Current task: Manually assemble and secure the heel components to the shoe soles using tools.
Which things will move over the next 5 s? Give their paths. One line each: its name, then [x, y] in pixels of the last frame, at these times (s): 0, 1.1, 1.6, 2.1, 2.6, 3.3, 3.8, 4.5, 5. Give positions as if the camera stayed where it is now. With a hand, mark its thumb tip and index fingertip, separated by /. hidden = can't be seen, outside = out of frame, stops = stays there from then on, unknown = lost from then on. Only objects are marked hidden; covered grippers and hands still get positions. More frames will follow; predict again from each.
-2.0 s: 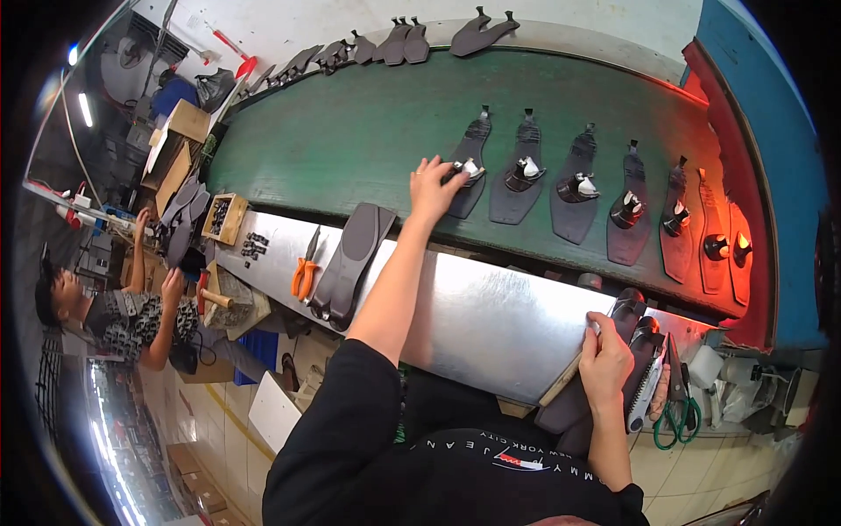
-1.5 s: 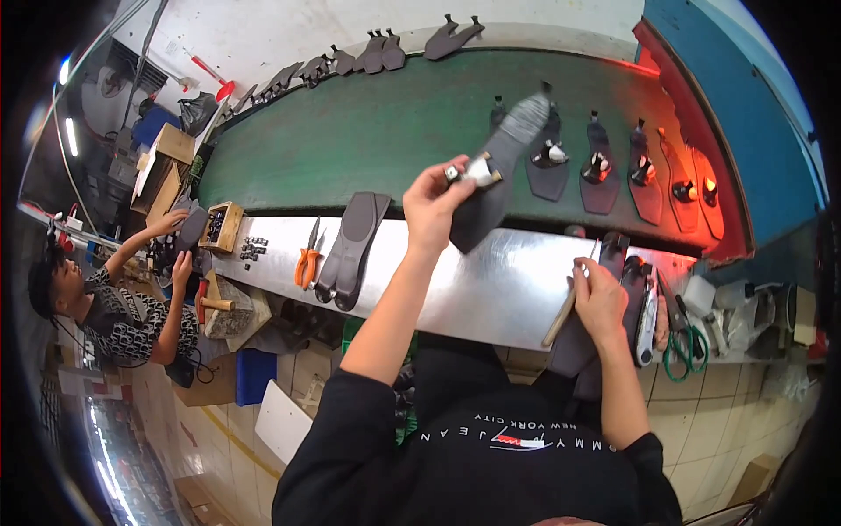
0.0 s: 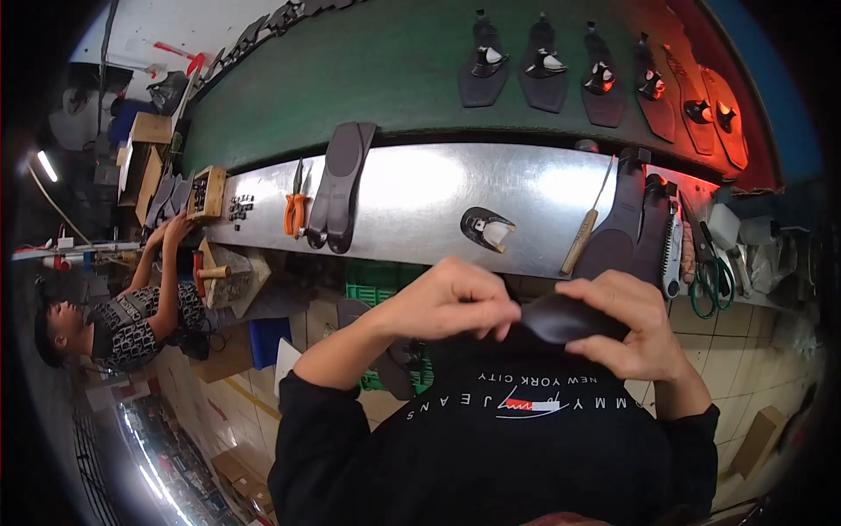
dark shoe sole: [578, 321] [567, 286] [554, 288] [550, 291] [550, 296] [556, 287] [546, 282] [547, 289] [532, 301]
glossy black heel: [486, 229] [507, 261] [505, 269] [505, 271] [517, 273] [528, 273] [522, 272] [521, 275] [511, 294]
left hand: [511, 318]/[496, 332] [496, 264]/[500, 237] [496, 279]/[498, 249] [498, 283]/[504, 251] [497, 293]/[509, 260] [500, 282]/[522, 245] [508, 286]/[519, 245] [503, 277]/[519, 247] [504, 272]/[526, 268]
right hand: [573, 346]/[566, 291] [566, 305]/[570, 262] [557, 311]/[557, 271] [560, 314]/[557, 272] [557, 312]/[555, 270] [558, 296]/[554, 267] [551, 301]/[540, 288] [538, 314]/[541, 299] [540, 303]/[556, 295]

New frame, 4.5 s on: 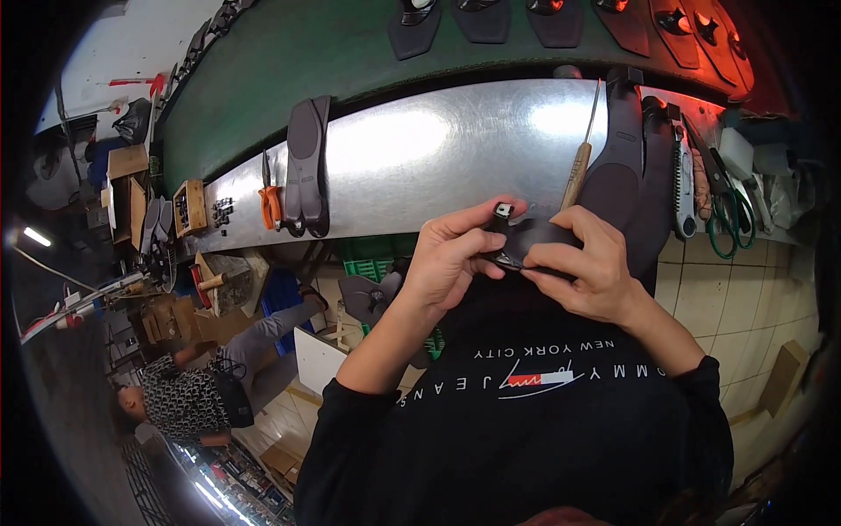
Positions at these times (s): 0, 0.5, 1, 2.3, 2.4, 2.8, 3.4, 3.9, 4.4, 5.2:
wooden-handled knife: [582, 154] [582, 154] [582, 154] [577, 166] [571, 139] [500, 236] [516, 233] [524, 242] [485, 272] [478, 293]
dark shoe sole: [544, 242] [530, 257] [528, 271] [478, 149] [484, 141] [513, 137] [540, 148] [565, 167] [567, 188] [500, 106]
glossy black heel: [506, 233] [499, 256] [501, 265] [427, 226] [433, 221] [460, 234] [465, 229] [458, 232] [454, 232] [460, 223]
left hand: [492, 234]/[505, 197] [492, 228]/[518, 220] [505, 243]/[521, 240] [417, 203]/[424, 186] [421, 195]/[433, 183] [450, 180]/[463, 185] [414, 180]/[468, 184] [395, 186]/[466, 205] [367, 194]/[459, 199] [413, 156]/[467, 163]
right hand: [537, 272]/[537, 256] [538, 259]/[554, 248] [536, 258]/[552, 255] [578, 123]/[574, 97] [566, 128]/[558, 97] [515, 245]/[496, 195] [525, 238]/[504, 210] [525, 244]/[503, 250] [509, 280]/[500, 274] [501, 295]/[500, 292]

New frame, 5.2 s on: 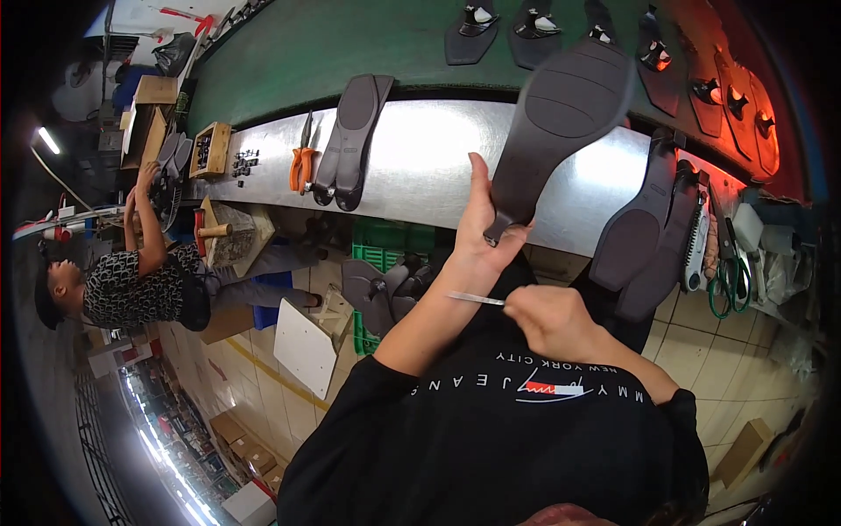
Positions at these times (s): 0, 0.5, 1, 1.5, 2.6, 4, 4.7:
wooden-handled knife: [494, 301] [526, 243] [513, 275] [496, 293] [622, 190] stops
dark shoe sole: [552, 134] [574, 151] [604, 189] [525, 130] [372, 128] stops
glossy black heel: [497, 230] [500, 242] [503, 259] [481, 209] [362, 197] stops
dark shoe sole: [472, 30] [472, 30] [472, 30] [472, 30] [460, 31] [602, 317] [628, 292]
glossy black heel: [477, 18] [477, 18] [477, 18] [477, 18] [456, 21] [541, 202] [541, 202]
left hand: [467, 156]/[515, 177] [444, 175]/[496, 205] [475, 172]/[488, 230] [443, 146]/[487, 162] [457, 25]/[445, 16] [553, 303]/[531, 318] [514, 215]/[526, 197]
right hand: [518, 307]/[520, 303] [544, 256]/[534, 246] [524, 293]/[538, 290] [513, 309]/[519, 305] [618, 169]/[621, 151] [609, 348]/[643, 325] [632, 327]/[648, 261]

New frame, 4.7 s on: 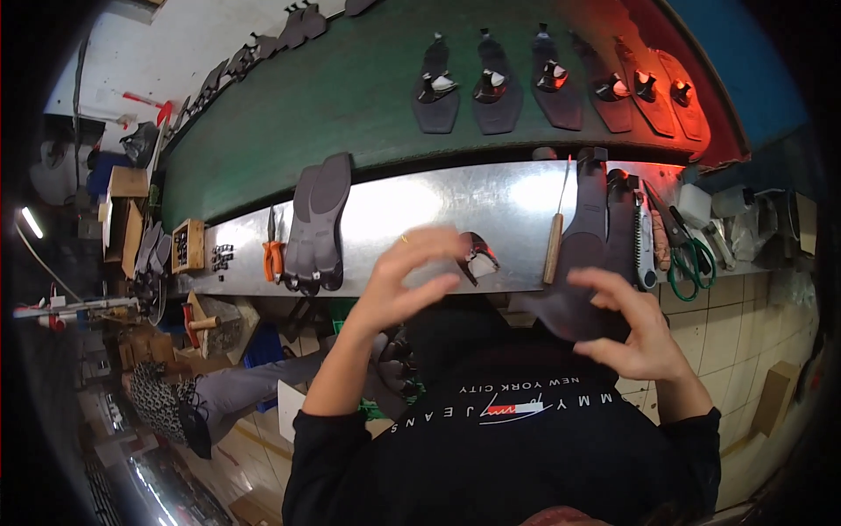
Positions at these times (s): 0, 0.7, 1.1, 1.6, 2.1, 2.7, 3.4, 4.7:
dark shoe sole: [574, 313] [533, 297] [528, 303] [525, 304] [525, 310] [530, 302] [521, 306] [516, 315]
glossy black heel: [477, 258] [479, 287] [482, 294] [480, 294] [485, 305] [493, 301] [491, 298] [477, 308]
left hand: [453, 276]/[460, 257] [468, 293]/[474, 265] [472, 302]/[473, 273] [473, 307]/[476, 279] [470, 317]/[487, 290] [473, 310]/[489, 269] [485, 312]/[495, 274] [462, 295]/[473, 252]
right hand: [582, 344]/[580, 283] [541, 320]/[535, 279] [539, 324]/[530, 288] [535, 326]/[525, 286] [534, 328]/[521, 292] [529, 314]/[521, 280] [530, 324]/[520, 311] [518, 345]/[512, 322]

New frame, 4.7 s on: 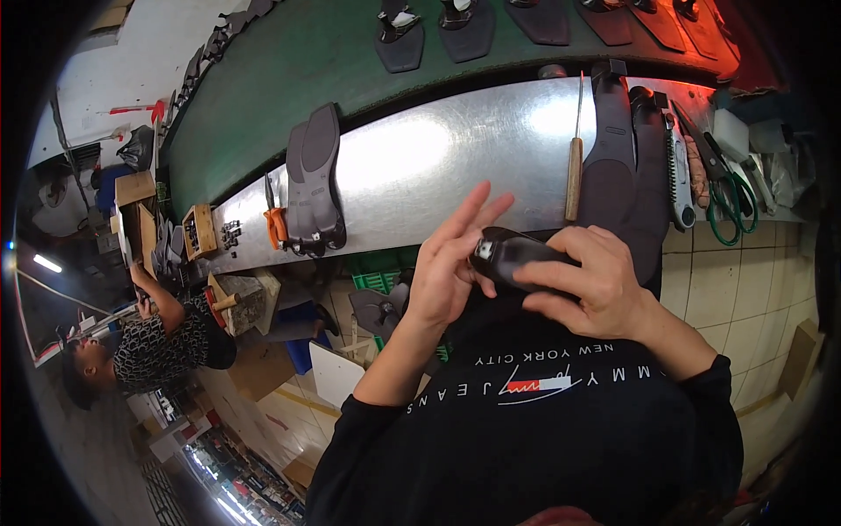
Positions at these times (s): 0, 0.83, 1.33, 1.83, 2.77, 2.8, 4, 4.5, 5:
wooden-handled knife: [576, 147] [576, 147] [576, 147] [576, 152] [519, 225] [520, 225] [482, 272] [493, 265] [520, 231]
dark shoe sole: [535, 262] [521, 276] [505, 297] [451, 170] [510, 139] [520, 138] [518, 125] [467, 116] [497, 135]
glossy black heel: [490, 254] [499, 278] [487, 294] [422, 257] [465, 265] [463, 265] [441, 245] [453, 252] [501, 223]
left hand: [473, 239]/[484, 187] [497, 245]/[514, 247] [491, 279]/[499, 271] [409, 233]/[419, 216] [451, 203]/[476, 215] [449, 202]/[475, 214] [384, 197]/[448, 209] [402, 190]/[452, 195] [472, 194]/[515, 192]
right hand: [540, 295]/[530, 270] [530, 268]/[547, 263] [522, 289]/[538, 281] [568, 127]/[569, 96] [527, 237]/[500, 221] [528, 235]/[498, 223] [501, 286]/[497, 282] [503, 277]/[510, 276] [523, 244]/[505, 200]

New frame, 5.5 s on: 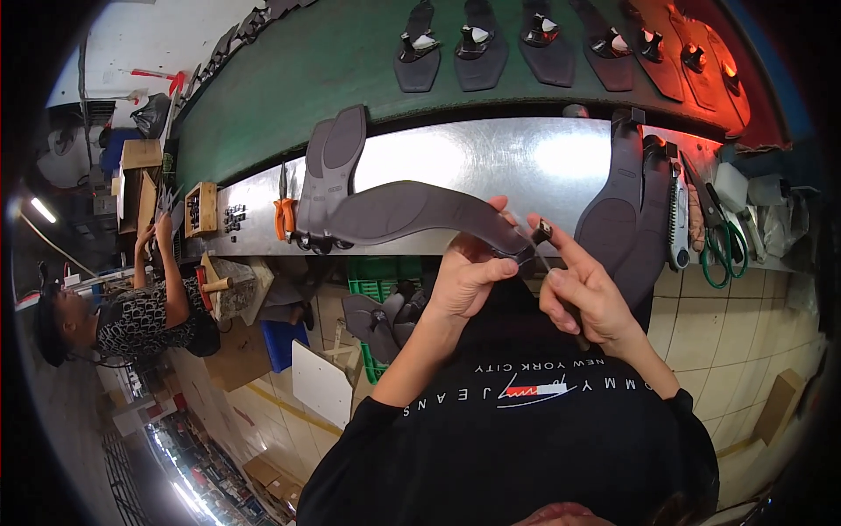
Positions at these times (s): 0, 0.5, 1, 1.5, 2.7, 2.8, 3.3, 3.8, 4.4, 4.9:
wooden-handled knife: [545, 263] [538, 248] [621, 176] [609, 154] [595, 214] [600, 164] [602, 172] stops
dark shoe sole: [420, 212] [403, 227] [346, 165] [339, 171] stops
glossy black heel: [534, 242] [533, 248] [345, 213] hidden [338, 240] stops
dark shoe sole: [418, 55] [418, 55] [418, 55] [418, 55] [623, 209] [613, 241] [584, 253] [576, 257] [547, 243] [542, 244]
glossy black heel: [418, 46] [418, 46] [418, 46] [418, 46] [484, 234] [495, 245] [500, 246] [491, 242] [492, 256] [499, 252]
left hand: [514, 269]/[504, 202] [521, 275]/[489, 207] [333, 211]/[332, 196] [398, 54]/[375, 37] [474, 236]/[483, 212] [481, 239]/[491, 222] [480, 239]/[494, 235] [471, 236]/[484, 234] [472, 237]/[488, 244] [479, 237]/[496, 237]
right hand: [552, 273]/[533, 226] [544, 256]/[522, 243] [625, 183]/[598, 163] [610, 156]/[605, 119] [625, 193]/[624, 164] [589, 230]/[608, 201] [562, 235]/[577, 234] [555, 242]/[570, 239] [507, 225]/[498, 186] [501, 229]/[487, 191]

